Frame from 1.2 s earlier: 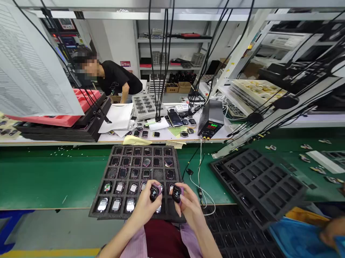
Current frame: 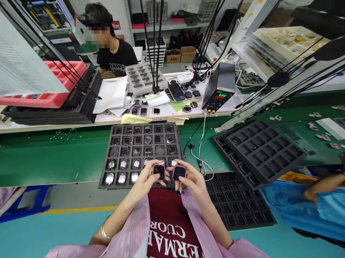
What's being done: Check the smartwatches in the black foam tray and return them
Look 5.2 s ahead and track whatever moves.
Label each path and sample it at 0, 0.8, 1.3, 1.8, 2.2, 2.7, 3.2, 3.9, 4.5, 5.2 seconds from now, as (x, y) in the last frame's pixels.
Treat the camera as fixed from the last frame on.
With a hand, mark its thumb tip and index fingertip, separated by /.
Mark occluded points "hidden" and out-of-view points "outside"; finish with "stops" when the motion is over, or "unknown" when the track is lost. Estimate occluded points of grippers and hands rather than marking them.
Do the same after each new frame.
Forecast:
right hand: (179, 176)/(176, 159) (181, 177)/(174, 162) (180, 178)/(174, 165) (182, 177)/(176, 163) (183, 174)/(177, 162) (186, 173)/(179, 161) (180, 176)/(173, 162) stops

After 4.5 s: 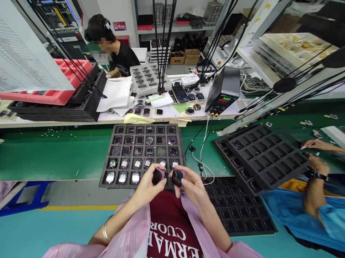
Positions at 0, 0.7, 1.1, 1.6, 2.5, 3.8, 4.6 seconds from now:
purple square smartwatch: (177, 177) (178, 180) (178, 179) (180, 180) (183, 182) (179, 179) (178, 179)
left hand: (165, 179)/(165, 170) (162, 179)/(164, 169) (160, 178)/(161, 168) (160, 177)/(160, 166) (159, 178)/(160, 168) (161, 178)/(163, 165) (164, 170)/(165, 165)
right hand: (182, 179)/(175, 167) (183, 178)/(176, 166) (183, 178)/(176, 165) (185, 178)/(178, 165) (189, 182)/(181, 168) (180, 181)/(176, 162) (175, 185)/(175, 173)

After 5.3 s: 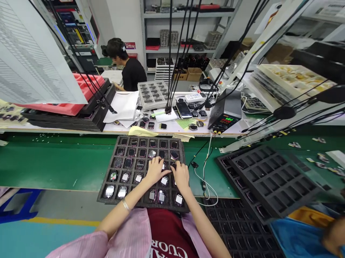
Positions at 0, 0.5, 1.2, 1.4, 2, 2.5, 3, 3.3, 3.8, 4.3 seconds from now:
purple square smartwatch: (152, 165) (153, 163) (152, 169) (153, 171) (153, 173) (152, 172) (152, 174) (151, 175) (150, 176) (152, 174)
purple square smartwatch: (175, 166) (171, 162) (168, 166) (168, 168) (168, 169) (169, 170) (169, 171) (172, 172) stops
left hand: (167, 168)/(164, 160) (159, 161)/(156, 165) (159, 170)/(157, 164) (158, 173)/(157, 163) (157, 175)/(157, 167) (157, 174)/(156, 165) (157, 176)/(157, 167) (156, 176)/(156, 167) (156, 177)/(155, 170) (154, 178)/(155, 165)
right hand: (172, 165)/(174, 164) (176, 162)/(175, 159) (175, 169)/(168, 160) (175, 171)/(168, 161) (173, 171)/(168, 161) (174, 171)/(168, 162) (174, 172)/(168, 163) (177, 172)/(170, 163) (178, 175)/(171, 165) (173, 178)/(170, 161)

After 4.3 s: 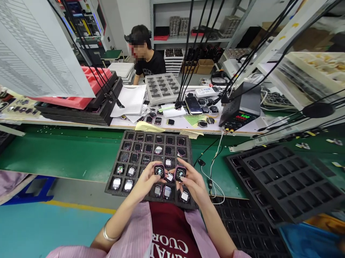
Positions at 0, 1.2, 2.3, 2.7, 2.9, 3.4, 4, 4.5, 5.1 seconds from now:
purple square smartwatch: (159, 171) (161, 172) (158, 161) (158, 158) hidden hidden hidden hidden hidden
purple square smartwatch: (181, 173) (182, 172) (182, 163) stops
purple square smartwatch: (135, 157) (135, 157) (135, 157) (132, 154) (131, 153) (129, 149) (128, 152) stops
purple square smartwatch: (146, 159) (146, 159) (146, 159) (137, 156) (142, 151) (135, 151) (133, 148) stops
left hand: (161, 175)/(162, 163) (165, 170)/(166, 165) (139, 156)/(139, 156) (137, 154)/(135, 154) (137, 157)/(137, 154) (132, 148)/(135, 147) (135, 154)/(134, 147) (135, 156)/(135, 148) (133, 157)/(133, 148)
right hand: (181, 177)/(178, 159) (179, 179)/(179, 163) (146, 159)/(146, 158) (140, 156)/(143, 157) (146, 152)/(148, 150) (147, 155)/(146, 147) (146, 153)/(143, 146) stops

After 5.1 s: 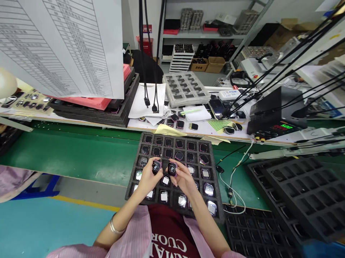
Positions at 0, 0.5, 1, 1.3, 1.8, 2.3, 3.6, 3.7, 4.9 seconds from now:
purple square smartwatch: (156, 167) (156, 167) (155, 169) (156, 168) (158, 170) (159, 172) (157, 173) (156, 174) (154, 176)
purple square smartwatch: (172, 169) (173, 167) (179, 172) (173, 172) (176, 172) (178, 173) (174, 175) (174, 175) (176, 180)
left hand: (160, 169)/(160, 159) (160, 170)/(160, 160) (160, 170)/(159, 159) (164, 172)/(160, 160) (159, 172)/(161, 162) (162, 174)/(162, 163) (162, 176)/(162, 166) (161, 176)/(162, 167) (160, 176)/(159, 166)
right hand: (175, 169)/(170, 160) (176, 167)/(171, 158) (182, 171)/(175, 161) (177, 170)/(170, 161) (176, 174)/(173, 160) (178, 172)/(175, 160) (177, 175)/(172, 162) (177, 175)/(172, 163) (180, 178)/(174, 165)

